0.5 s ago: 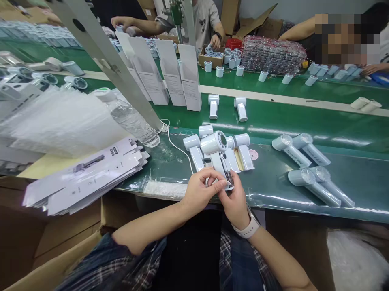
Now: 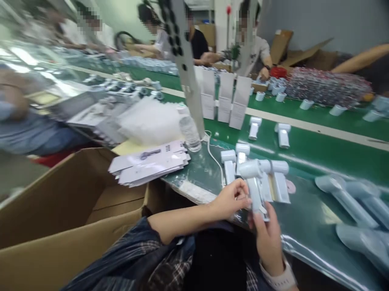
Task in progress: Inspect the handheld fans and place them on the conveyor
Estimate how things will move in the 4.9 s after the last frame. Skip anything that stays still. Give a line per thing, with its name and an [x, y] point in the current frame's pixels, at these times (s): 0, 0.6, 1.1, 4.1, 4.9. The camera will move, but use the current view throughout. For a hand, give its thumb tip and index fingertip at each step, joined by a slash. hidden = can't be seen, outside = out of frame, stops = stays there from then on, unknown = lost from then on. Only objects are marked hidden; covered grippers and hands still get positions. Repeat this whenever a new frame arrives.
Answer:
light blue handheld fan: [255, 127] [255, 127] [255, 127] hidden [241, 144]
light blue handheld fan: [283, 134] [283, 134] [283, 134] hidden [254, 139]
translucent plastic bag: [155, 121] [153, 124] [173, 147] hidden hidden
left hand: [254, 200]/[244, 196] [153, 133]/[152, 132] [190, 135]/[181, 140] [226, 160]/[237, 160] [229, 130]/[248, 138]
right hand: [254, 208]/[257, 200] [267, 202]/[259, 200] [273, 208]/[263, 202] unknown

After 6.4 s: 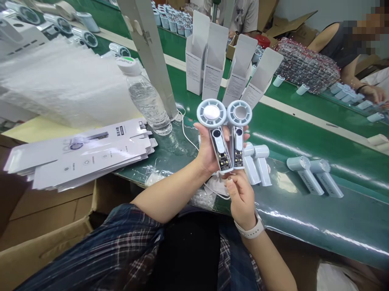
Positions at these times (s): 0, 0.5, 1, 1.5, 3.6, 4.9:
light blue handheld fan: [216, 133] [224, 142] [252, 162] [257, 158] [257, 158] [241, 150]
light blue handheld fan: [239, 132] [247, 138] [265, 143] [290, 177] [280, 178] [263, 154]
white charging cable: [211, 189] [211, 189] [192, 143] stops
left hand: [198, 115]/[236, 138] [204, 132]/[231, 153] [250, 170]/[256, 162] [263, 177]/[257, 162] [266, 174]/[257, 165] [234, 135]/[255, 150]
right hand: [230, 177]/[224, 183] [240, 173]/[235, 188] [258, 173]/[256, 157] [276, 189]/[275, 177] [270, 185]/[270, 176] [252, 169]/[249, 160]

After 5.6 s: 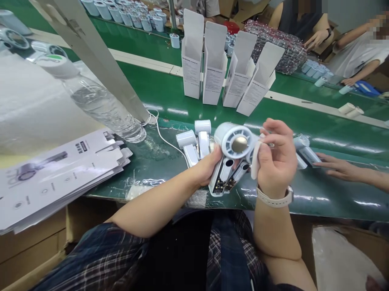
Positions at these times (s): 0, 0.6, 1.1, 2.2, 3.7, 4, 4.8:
light blue handheld fan: hidden [230, 154] [231, 155] hidden [255, 160] [269, 168] hidden
light blue handheld fan: [243, 168] [251, 155] [248, 156] [229, 137] [274, 167] [283, 171] [282, 178]
white wiping cloth: [257, 158] [248, 158] [253, 160] hidden hidden hidden hidden
left hand: [215, 138]/[231, 167] [214, 143]/[231, 169] [224, 149]/[235, 168] [190, 131]/[218, 154] [236, 158]/[238, 149] [245, 167]/[244, 152] [244, 168]/[246, 152]
right hand: [266, 143]/[265, 141] [245, 147]/[250, 136] [262, 141]/[253, 144] [251, 137]/[241, 129] [277, 165]/[261, 162] [291, 168]/[277, 158] [277, 166]/[272, 156]

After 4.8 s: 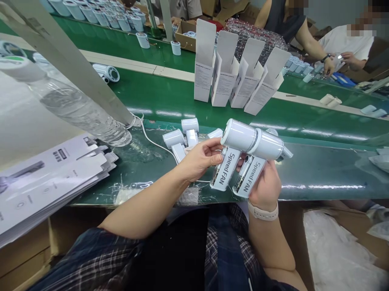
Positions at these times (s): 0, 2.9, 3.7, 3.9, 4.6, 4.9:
light blue handheld fan: [232, 152] [297, 149] [314, 157] stops
light blue handheld fan: [257, 162] [317, 153] [331, 165] stops
light blue handheld fan: [215, 135] [215, 135] [216, 131] [207, 125] [192, 121] [193, 123]
light blue handheld fan: hidden [236, 146] [239, 122] [226, 127] [217, 118] [215, 120]
white charging cable: [158, 145] [158, 145] [158, 145] [158, 145] [195, 182] [193, 182]
left hand: [226, 159]/[232, 145] [216, 135]/[210, 127] [205, 110]/[222, 126] [199, 108]/[218, 127] [173, 100]/[205, 126] [178, 113]/[208, 131]
right hand: [261, 155]/[256, 147] [299, 160]/[314, 147] [229, 136]/[236, 126] [230, 140]/[229, 130] [212, 164]/[210, 166] [210, 159]/[210, 167]

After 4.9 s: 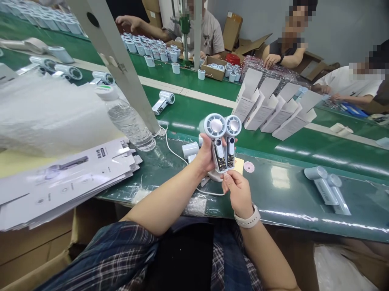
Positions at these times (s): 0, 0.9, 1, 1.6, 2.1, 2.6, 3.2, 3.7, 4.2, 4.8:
light blue handheld fan: [217, 141] [218, 145] [218, 146] [241, 160] [243, 159] [243, 158] [244, 159] [246, 162] [243, 160] [230, 154]
light blue handheld fan: [232, 139] [235, 141] [236, 142] [256, 151] [281, 176] [275, 175] [271, 175] [269, 178] [270, 178] [253, 155]
white charging cable: [204, 192] [204, 193] [204, 193] [179, 158] stops
white wiping cloth: [215, 175] [215, 175] [215, 175] [215, 175] [215, 175] [215, 175] [215, 175] [215, 175] [215, 175] [239, 168]
left hand: [204, 131]/[223, 147] [202, 130]/[225, 150] [205, 134]/[225, 152] [243, 166]/[246, 161] [250, 182]/[248, 161] [245, 178]/[245, 161] [246, 178]/[243, 163] [252, 175]/[248, 165] [249, 172]/[246, 160] [223, 138]/[239, 159]
right hand: [223, 172]/[220, 180] [234, 171]/[229, 183] [235, 171]/[230, 186] [249, 174]/[247, 160] [266, 187]/[269, 175] [262, 185]/[265, 175] [259, 187]/[262, 176] [261, 187]/[261, 178] [260, 184]/[263, 177] [249, 161]/[252, 145]

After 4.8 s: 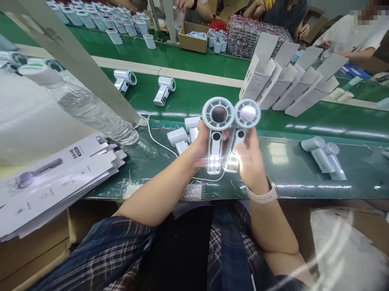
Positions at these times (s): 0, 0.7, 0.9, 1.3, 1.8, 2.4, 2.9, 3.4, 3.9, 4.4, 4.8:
light blue handheld fan: [216, 133] [207, 133] [213, 145] [217, 150] [219, 147] [219, 152] [223, 163] [226, 173] [228, 169] [229, 180] [225, 173]
light blue handheld fan: [243, 132] [233, 136] [239, 154] [244, 160] [244, 158] [241, 169] [245, 183] [250, 198] [251, 194] [254, 198] [251, 191]
white wiping cloth: [218, 144] [254, 135] [268, 147] [260, 151] [264, 153] [291, 152] [303, 151] [266, 157] [257, 135] [260, 128] [279, 134]
left hand: [204, 115]/[229, 138] [196, 112]/[215, 142] [205, 123]/[221, 157] [211, 133]/[225, 161] [216, 120]/[224, 158] [219, 129]/[220, 166] unknown
right hand: [238, 139]/[242, 121] [253, 136]/[253, 140] [265, 150]/[271, 127] [256, 154]/[263, 124] [253, 150]/[256, 123] [287, 146]/[262, 143] [298, 142]/[267, 139] [241, 166]/[224, 150] [236, 133]/[236, 155] [237, 120]/[246, 140] [255, 133]/[230, 137]

